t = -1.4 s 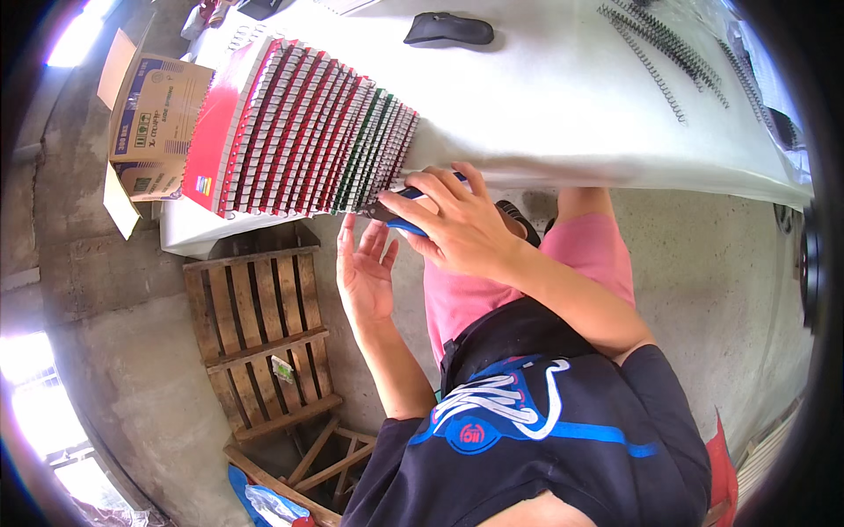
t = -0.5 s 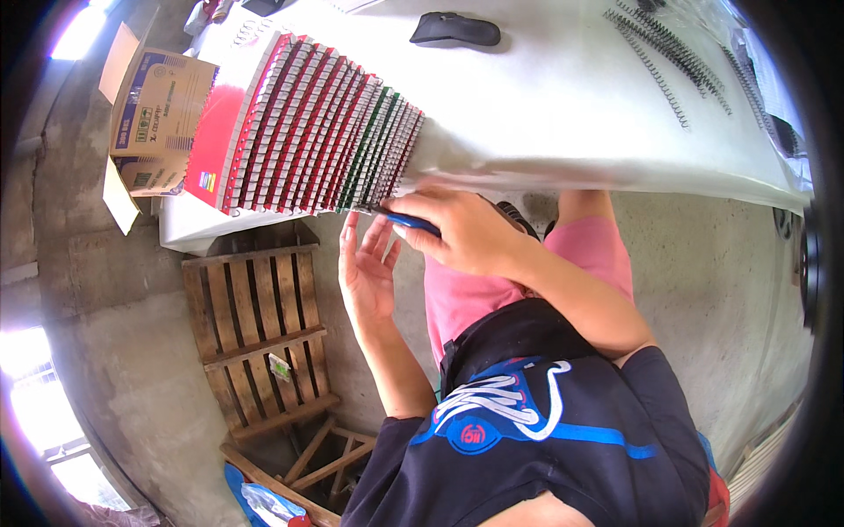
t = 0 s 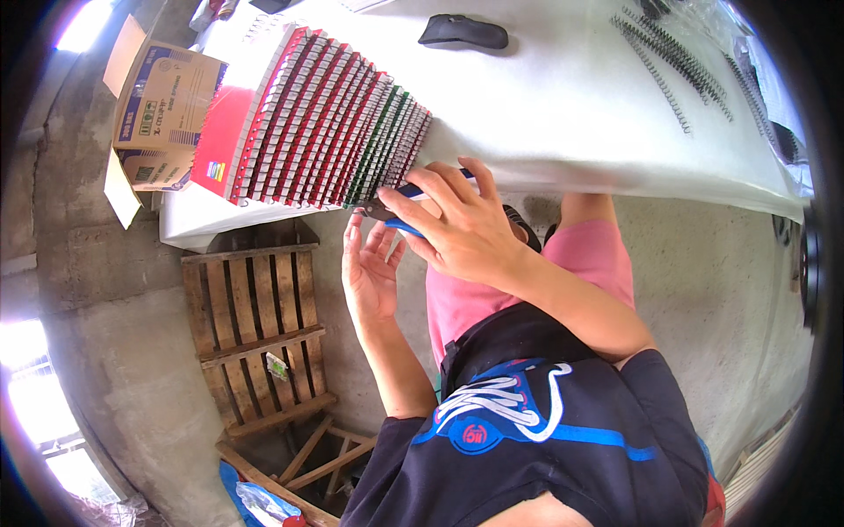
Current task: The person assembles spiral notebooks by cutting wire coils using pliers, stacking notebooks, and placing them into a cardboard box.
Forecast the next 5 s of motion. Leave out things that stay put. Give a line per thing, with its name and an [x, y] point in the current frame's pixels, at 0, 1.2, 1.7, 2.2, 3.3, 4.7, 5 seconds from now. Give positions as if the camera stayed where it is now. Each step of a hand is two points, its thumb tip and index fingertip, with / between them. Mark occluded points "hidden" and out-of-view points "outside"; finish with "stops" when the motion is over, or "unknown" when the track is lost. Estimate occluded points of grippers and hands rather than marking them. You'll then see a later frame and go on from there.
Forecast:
blue-handled cutting pliers: [390, 211] [385, 209] [391, 211] [383, 198] [416, 195] [425, 148] [415, 174]
left hand: [347, 234]/[359, 216] [349, 233]/[364, 212] [344, 237]/[356, 212] [342, 239]/[353, 215] [335, 190]/[266, 212] [359, 188]/[268, 209] [335, 219]/[260, 238]
right hand: [410, 235]/[387, 197] [400, 232]/[373, 197] [404, 236]/[385, 194] [403, 222]/[370, 192] [430, 219]/[403, 180] [436, 173]/[402, 137] [435, 194]/[393, 171]

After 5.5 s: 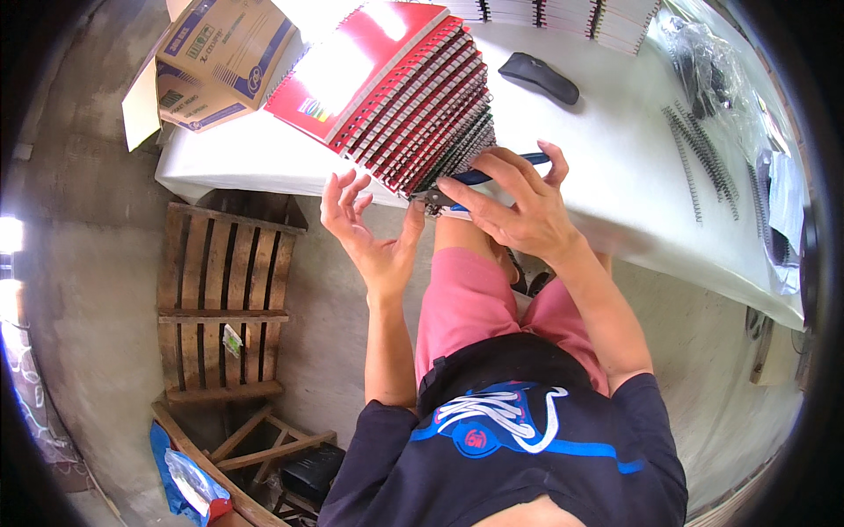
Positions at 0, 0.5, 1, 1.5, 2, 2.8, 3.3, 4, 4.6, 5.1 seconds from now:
blue-handled cutting pliers: [452, 196] [453, 189] [453, 192] [454, 195] [455, 215] [443, 210] [450, 208] [447, 215] [439, 199] [435, 214]
left hand: [424, 204]/[328, 177] [422, 200]/[329, 170] [420, 199]/[327, 169] [420, 198]/[326, 170] [420, 198]/[329, 170] [337, 190]/[320, 131] [324, 186]/[322, 132] [326, 184]/[320, 128] stops
right hand: [473, 200]/[444, 185] [471, 193]/[437, 184] [468, 217]/[444, 185] [463, 222]/[444, 190] [455, 237]/[444, 199] [446, 237]/[437, 196] [450, 235]/[449, 185] [439, 237]/[434, 203] [440, 225]/[434, 178] [435, 251]/[418, 220]

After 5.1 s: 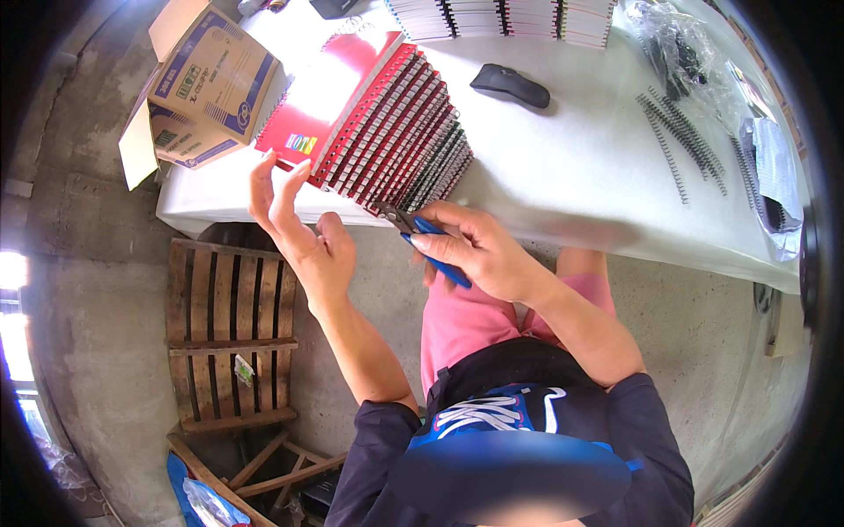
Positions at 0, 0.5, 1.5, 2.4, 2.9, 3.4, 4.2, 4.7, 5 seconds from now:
blue-handled cutting pliers: [417, 231] [415, 215] [411, 208] [404, 214] [396, 205] [398, 207] [575, 157] [618, 153] [618, 153]
stack of red spiral notebooks: [365, 123] [365, 123] [365, 123] [365, 123] [365, 123] [365, 123] [365, 123] [393, 124] [386, 119]
left hand: [319, 213]/[301, 165] [316, 214]/[304, 164] [319, 215]/[307, 163] [326, 213]/[313, 163] [322, 223]/[310, 165] [321, 220]/[313, 163] [268, 191]/[240, 161] [351, 130]/[389, 129] [340, 166]/[376, 143]
right hand: [419, 264]/[403, 237] [423, 241]/[406, 196] [422, 232]/[404, 190] [413, 234]/[400, 206] [412, 223]/[402, 178] [405, 228]/[403, 176] [562, 176]/[573, 140] [455, 191]/[441, 182] [448, 111]/[423, 120]

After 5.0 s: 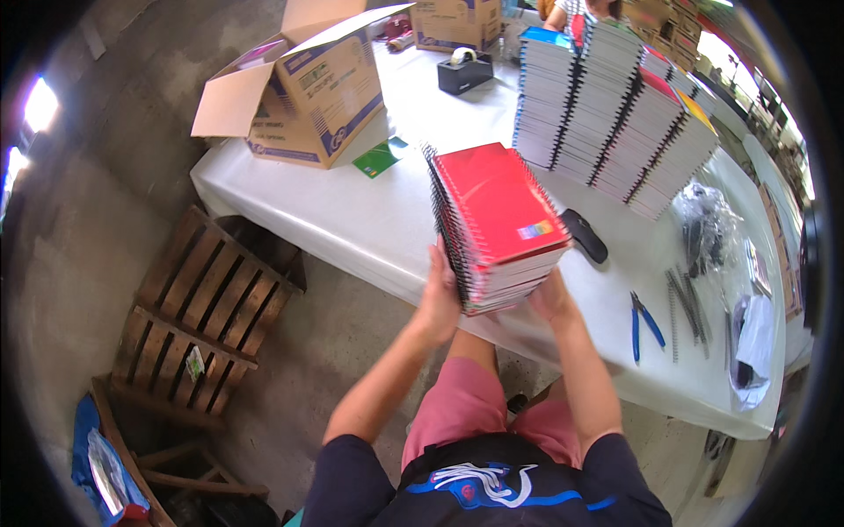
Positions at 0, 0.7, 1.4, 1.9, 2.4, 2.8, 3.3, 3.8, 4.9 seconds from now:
blue-handled cutting pliers: [640, 314] [640, 314] [640, 314] [640, 314] [640, 314] [640, 314] [640, 314] [640, 314] [616, 328]
stack of red spiral notebooks: [493, 227] [506, 233] [523, 236] [459, 236] [462, 235] [466, 233] [469, 227] [469, 216] [480, 229]
left hand: [432, 244]/[462, 236] [453, 303]/[417, 245] [380, 270]/[385, 217] [412, 224]/[437, 216] [419, 229]/[439, 222] [421, 222]/[440, 213] [423, 214]/[437, 203] [433, 207]/[443, 194] [450, 317]/[448, 311]
right hand: [537, 241]/[509, 235] [582, 269]/[550, 256] [617, 198]/[557, 182] [588, 204]/[541, 188] [564, 217]/[505, 219] [559, 249]/[526, 229] [566, 259]/[548, 231] [524, 255]/[542, 238] [600, 339]/[627, 312]

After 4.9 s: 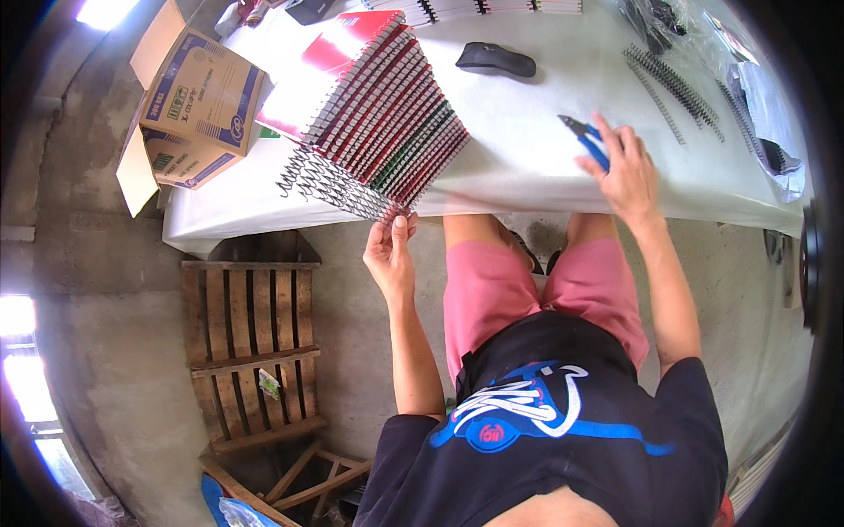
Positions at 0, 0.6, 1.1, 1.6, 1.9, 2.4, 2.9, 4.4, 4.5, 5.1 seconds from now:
blue-handled cutting pliers: [587, 137] [446, 212] [440, 214] [438, 209] [435, 214] [438, 208] [429, 209] [420, 202] stops
bunch of black wire coil offcuts: hidden hidden hidden hidden hidden [398, 240] [387, 228] [372, 228] stops
left hand: [400, 215]/[399, 209] [398, 213]/[398, 206] [399, 212]/[399, 208] [401, 215]/[396, 207] [399, 217]/[395, 210] [363, 235]/[386, 217] [381, 214]/[386, 210] [365, 214]/[372, 200] [369, 210]/[374, 200] [372, 212]/[375, 202]
right hand: [579, 158]/[595, 116] [457, 229]/[452, 193] [450, 230]/[454, 203] [452, 225]/[451, 195] [447, 225]/[448, 203] [453, 225]/[448, 191] [445, 224]/[443, 197] [441, 212]/[433, 190] [443, 214]/[434, 193] [440, 213]/[429, 181]

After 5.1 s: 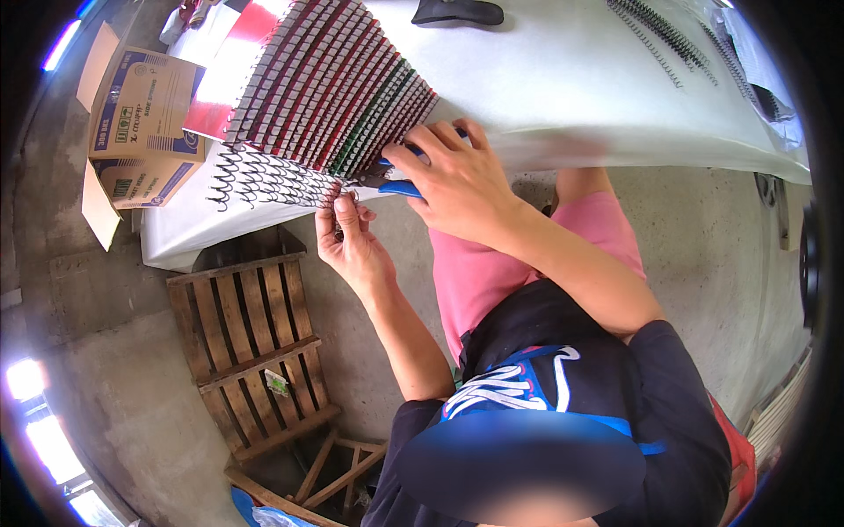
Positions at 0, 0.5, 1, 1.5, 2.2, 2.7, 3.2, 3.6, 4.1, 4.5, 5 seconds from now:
blue-handled cutting pliers: [386, 177] [391, 175] [383, 178] [377, 172] [380, 174] [366, 172] [373, 167] [361, 172] [583, 105] [668, 116] [679, 130]
bunch of black wire coil offcuts: [342, 216] [334, 221] [336, 215] [332, 218] [331, 208] [327, 213] [327, 216] [320, 213] [482, 213] outside hidden
left hand: [338, 200]/[340, 188] [333, 201]/[324, 187] [334, 200]/[326, 188] [328, 207]/[321, 190] [320, 207]/[306, 191] [317, 203]/[311, 183] [318, 208]/[302, 187] [310, 206]/[308, 186] [459, 197]/[474, 176] outside unknown
right hand: [414, 188]/[395, 155] [420, 188]/[398, 152] [417, 183]/[396, 160] [409, 186]/[381, 145] [414, 182]/[391, 155] [398, 173]/[384, 151] [409, 171]/[389, 143] [400, 176]/[384, 153] [581, 125]/[589, 86] [666, 120]/[674, 99] [676, 123]/[682, 103]

